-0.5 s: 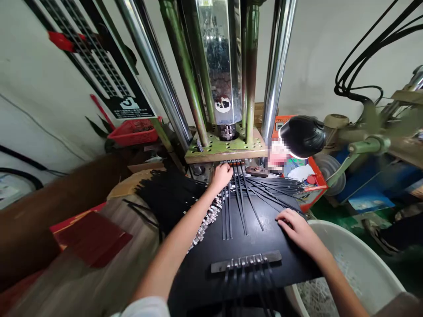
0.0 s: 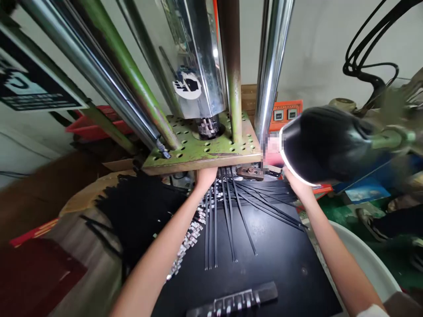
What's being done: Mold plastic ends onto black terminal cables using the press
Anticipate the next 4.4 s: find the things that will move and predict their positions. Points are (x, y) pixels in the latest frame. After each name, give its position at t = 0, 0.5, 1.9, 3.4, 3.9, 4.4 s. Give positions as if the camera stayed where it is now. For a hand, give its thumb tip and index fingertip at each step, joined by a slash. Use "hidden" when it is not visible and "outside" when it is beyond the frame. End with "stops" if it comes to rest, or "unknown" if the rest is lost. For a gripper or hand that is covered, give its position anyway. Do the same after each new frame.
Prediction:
slotted metal jig bar: (233, 302) (233, 302) (233, 302) (232, 294) (225, 214) (220, 167)
slotted metal jig bar: (221, 170) (223, 162) hidden (245, 241) stops
set of black terminal cables: (223, 218) (223, 218) (228, 185) (259, 190) hidden hidden
set of black terminal cables: (235, 313) (235, 313) (235, 313) outside (233, 254) (229, 213)
left hand: (218, 160)/(216, 156) (226, 162)/(223, 160) unknown

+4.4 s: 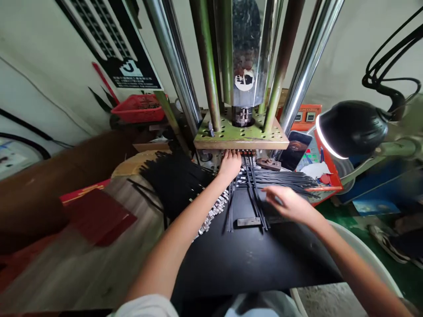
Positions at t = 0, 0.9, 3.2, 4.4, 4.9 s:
slotted metal jig bar: (254, 221) (254, 221) (254, 221) (267, 251) (264, 247)
set of black terminal cables: hidden hidden (165, 227) (248, 288) (252, 290)
left hand: (237, 160)/(239, 152) (237, 157)/(240, 155) (173, 217)/(177, 218) (256, 260)/(262, 258) (255, 249)/(258, 248)
right hand: (266, 194)/(261, 189) (245, 162)/(243, 157) (306, 280)/(293, 265) (279, 265)/(274, 269) (269, 247)/(264, 252)

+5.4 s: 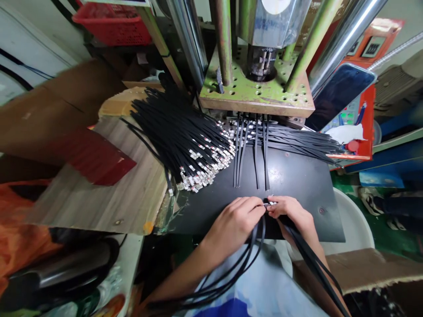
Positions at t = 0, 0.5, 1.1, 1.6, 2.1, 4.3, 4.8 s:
set of black terminal cables: (259, 245) (261, 249) (262, 248) (264, 249) (261, 236) (259, 219) (259, 219)
left hand: (259, 215)/(266, 216) (257, 215)/(262, 218) (258, 213)/(261, 217) (248, 213)/(253, 213) (231, 205)/(241, 203) (287, 141)/(284, 140) unknown
right hand: (276, 213)/(273, 222) (276, 213)/(268, 217) (282, 213)/(274, 210) (288, 211)/(289, 219) (293, 211)/(287, 209) (342, 226)/(325, 237) (361, 182)/(327, 203)

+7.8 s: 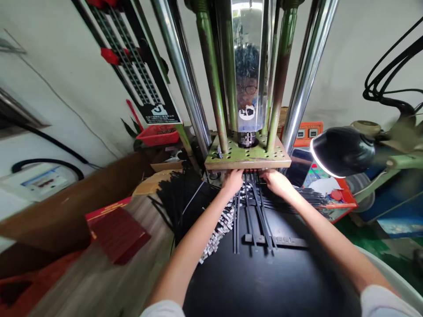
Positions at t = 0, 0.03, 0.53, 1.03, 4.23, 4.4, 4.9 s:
slotted metal jig bar: (276, 240) (276, 240) (264, 273) (272, 267) stops
set of black terminal cables: (253, 214) (253, 216) (253, 224) (252, 222) (250, 216) stops
set of black terminal cables: hidden hidden hidden hidden (210, 251) (219, 258) (199, 290)
left hand: (242, 179)/(241, 172) (243, 179)/(243, 172) (251, 177)/(250, 172) (244, 178)/(246, 176) (237, 258)/(242, 257) (244, 277)/(247, 267) (212, 311)/outside
right hand: (263, 178)/(260, 178) (266, 185)/(262, 187) (278, 259)/(276, 269) (250, 180)/(250, 175) (229, 296)/(217, 266) (234, 289)/(230, 254) (305, 254)/(302, 256)

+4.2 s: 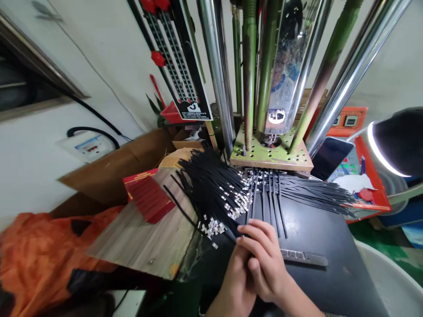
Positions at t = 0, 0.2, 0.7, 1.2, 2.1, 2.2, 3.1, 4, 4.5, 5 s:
slotted metal jig bar: (296, 256) (296, 256) (296, 256) (287, 250) (289, 250) (286, 251) (289, 252) (291, 252) (293, 253) (295, 260)
set of black terminal cables: (228, 225) (236, 233) (219, 255) (309, 312) (297, 291) (295, 289) (302, 297) (306, 305) (308, 309) outside
left hand: (253, 236)/(257, 235) (259, 254)/(260, 244) (230, 276)/(237, 284) unknown
right hand: (247, 268)/(235, 240) (251, 262)/(247, 231) (328, 247)/(323, 248) (333, 284)/(335, 292) (300, 260)/(297, 264) (300, 261)/(293, 263) (313, 264)/(301, 262) (320, 267)/(305, 260) (318, 261)/(316, 263) (336, 271)/(334, 270)

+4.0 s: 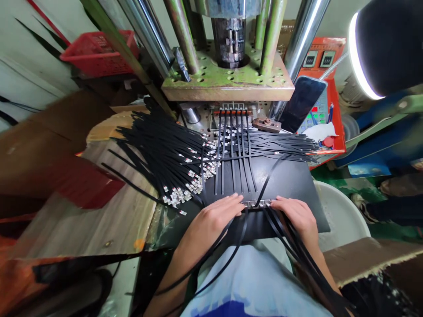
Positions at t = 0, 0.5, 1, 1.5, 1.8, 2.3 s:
slotted metal jig bar: (258, 204) (260, 204) (258, 211) (249, 215) stops
set of black terminal cables: (268, 242) (270, 244) (270, 255) (260, 259) (258, 241) (258, 243)
left hand: (235, 214)/(247, 208) (237, 208)/(241, 211) (234, 217)/(244, 214) (166, 167)/(183, 170) (151, 158)/(137, 151) (193, 173)/(196, 174)
right hand: (283, 210)/(271, 207) (281, 206)/(280, 208) (294, 212)/(292, 212) (262, 199)/(262, 191) (260, 193)/(259, 185) (309, 254)/(295, 263)

